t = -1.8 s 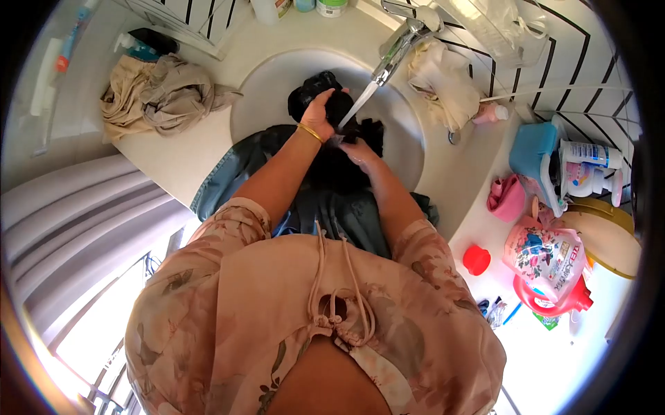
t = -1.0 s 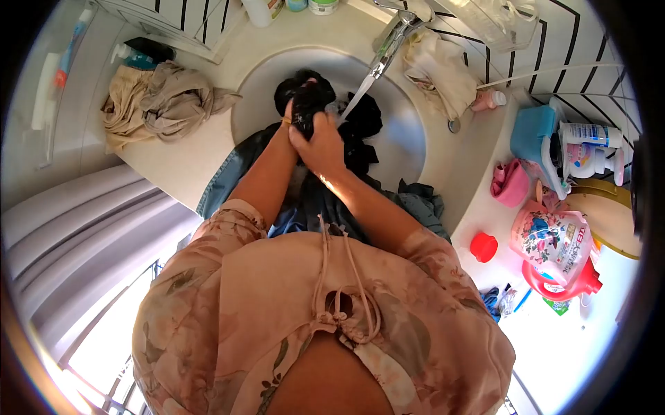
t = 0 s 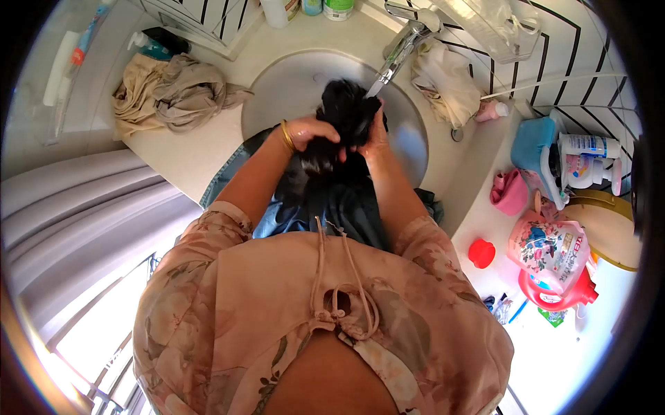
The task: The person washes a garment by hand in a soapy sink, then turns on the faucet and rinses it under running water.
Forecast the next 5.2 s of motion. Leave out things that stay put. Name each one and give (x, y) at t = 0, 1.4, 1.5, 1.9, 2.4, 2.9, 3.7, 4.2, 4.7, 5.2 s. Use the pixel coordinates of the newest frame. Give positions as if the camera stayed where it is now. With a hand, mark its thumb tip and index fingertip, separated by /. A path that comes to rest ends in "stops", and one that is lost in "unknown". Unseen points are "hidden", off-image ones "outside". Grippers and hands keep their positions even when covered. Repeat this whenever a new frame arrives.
black garment: (345, 119) (346, 122) (349, 140) (345, 146) (347, 139) (341, 136) (517, 260) (319, 160) (319, 135) (318, 109)
left hand: (334, 137)/(349, 140) (350, 135)/(352, 123) (345, 122)/(348, 122) (332, 114)/(345, 119) (343, 105)/(341, 108) (345, 142)/(328, 78) unknown
right hand: (374, 103)/(346, 100) (328, 110)/(339, 104) (354, 102)/(359, 101) (339, 102)/(346, 103) (353, 105)/(356, 102) (345, 129)/(358, 114) unknown

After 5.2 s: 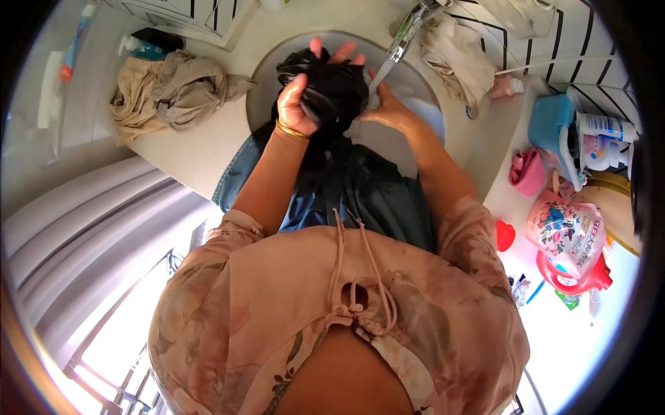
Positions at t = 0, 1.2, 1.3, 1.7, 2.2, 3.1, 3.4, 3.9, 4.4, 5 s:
black garment: (326, 93) (319, 99) (328, 96) (330, 97) (338, 94) (333, 98) (341, 96) (339, 93) (331, 117) (362, 114)
left hand: (304, 75)/(326, 40) (347, 116)/(349, 98) (336, 99)/(350, 93) (341, 100)/(354, 95) (316, 67)/(359, 69) (338, 77)/(350, 79) (340, 81)/(353, 78) (333, 74)/(350, 72) (360, 94)/(362, 82) (349, 68)/(374, 76)
right hand: (360, 105)/(367, 80) (330, 113)/(349, 100) (354, 87)/(367, 89) (353, 83)/(366, 80) (368, 92)/(373, 84) (351, 82)/(356, 86) (358, 72)/(363, 75) (357, 67)/(365, 71) (340, 85)/(349, 79) (382, 122)/(387, 98)

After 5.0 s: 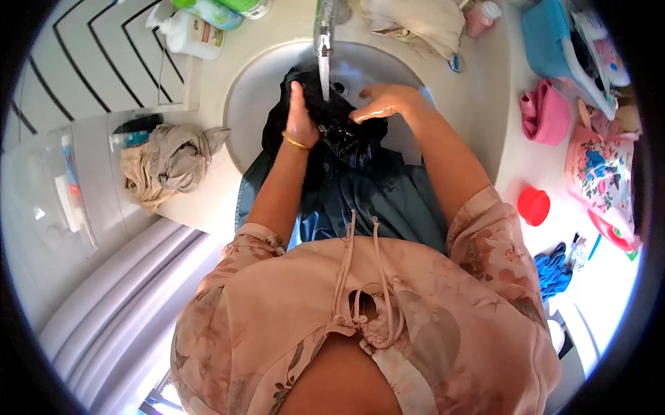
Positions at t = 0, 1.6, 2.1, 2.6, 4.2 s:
black garment: (330, 119) (312, 117) (306, 111) (294, 114) (292, 116)
left hand: (293, 82)/(326, 76) (305, 93)/(317, 85) (309, 99)/(316, 86) (315, 101)/(319, 91) (316, 114)/(321, 104)
right hand: (353, 120)/(357, 89) (321, 89)/(332, 75) (294, 121)/(306, 113) (304, 103)/(316, 95) (315, 94)/(328, 80)

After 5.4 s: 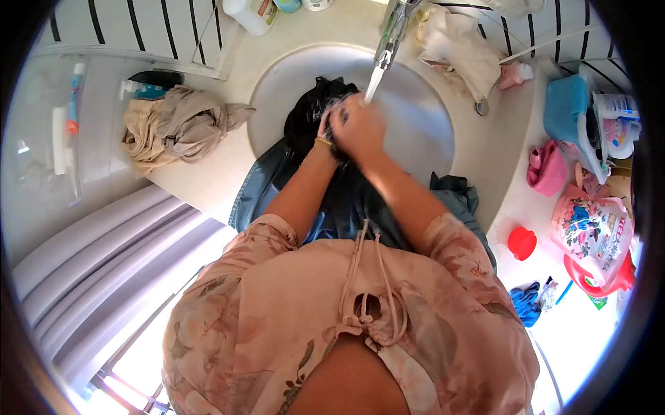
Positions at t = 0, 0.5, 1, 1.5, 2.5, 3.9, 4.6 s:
black garment: (317, 114) (349, 109) (333, 111) (340, 116) (327, 117) (337, 123) (339, 131)
left hand: (333, 101)/(347, 94) (305, 85)/(329, 76) (336, 98)/(355, 96) (341, 100)/(352, 99) (336, 99)/(351, 97) (343, 94)/(371, 99) (341, 101)/(353, 102)
right hand: (337, 113)/(352, 100) (399, 92)/(384, 89) (357, 90)/(369, 86) (375, 102)/(383, 98) (331, 129)/(342, 118) (367, 119)/(364, 102) (347, 108)/(351, 97)

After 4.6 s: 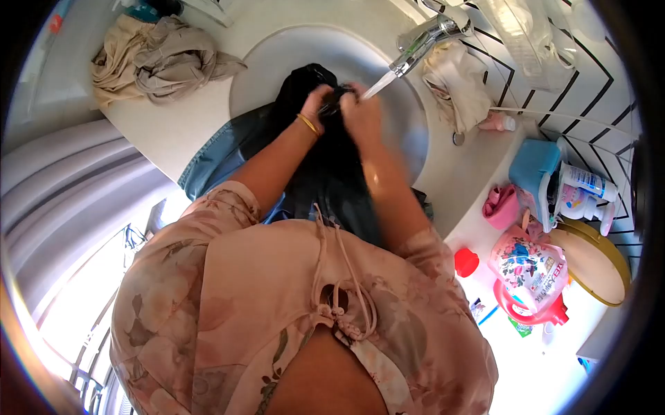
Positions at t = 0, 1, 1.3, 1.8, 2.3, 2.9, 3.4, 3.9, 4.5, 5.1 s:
black garment: (324, 116) (325, 100) (299, 121) (304, 116) (311, 115) (333, 120) (329, 128) (319, 134) (322, 129) (357, 147)
left hand: (335, 89)/(346, 94) (343, 71)/(358, 81) (327, 79)/(348, 78) (346, 91)/(344, 86) (357, 98)/(354, 92) (283, 83)/(321, 87) (320, 80)/(324, 87) (319, 87)/(325, 86) (354, 110)/(349, 102) (382, 139)/(394, 130)
right hand: (341, 98)/(348, 88) (351, 114)/(354, 96) (315, 126)/(318, 108) (310, 111)/(328, 98) (339, 91)/(345, 87) (351, 111)/(352, 98) (334, 88)/(342, 94) (305, 104)/(322, 96) (324, 99)/(341, 87) (372, 113)/(357, 109)

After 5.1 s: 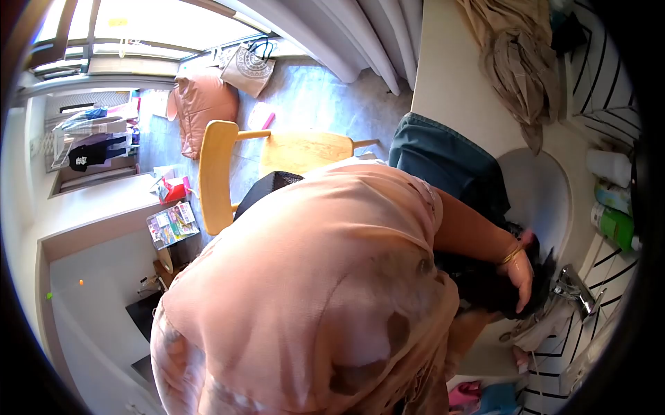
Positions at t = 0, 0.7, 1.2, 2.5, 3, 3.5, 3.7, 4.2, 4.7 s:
black garment: (497, 280) (487, 259) (486, 261) (505, 233) (526, 251) (547, 339) outside (490, 235) hidden
left hand: (519, 307)/(519, 306) (527, 239)/(520, 237) (528, 245)/(521, 241) (529, 210)/(531, 225) (563, 227)/(562, 240) (580, 251)/(577, 227) (552, 315)/(604, 254) (516, 279)/(571, 215) (510, 315)/(495, 354)
right hand: (523, 279)/(520, 263) (534, 241)/(524, 241) (534, 253)/(528, 245) (516, 231)/(527, 234) (483, 260)/(513, 244) unknown

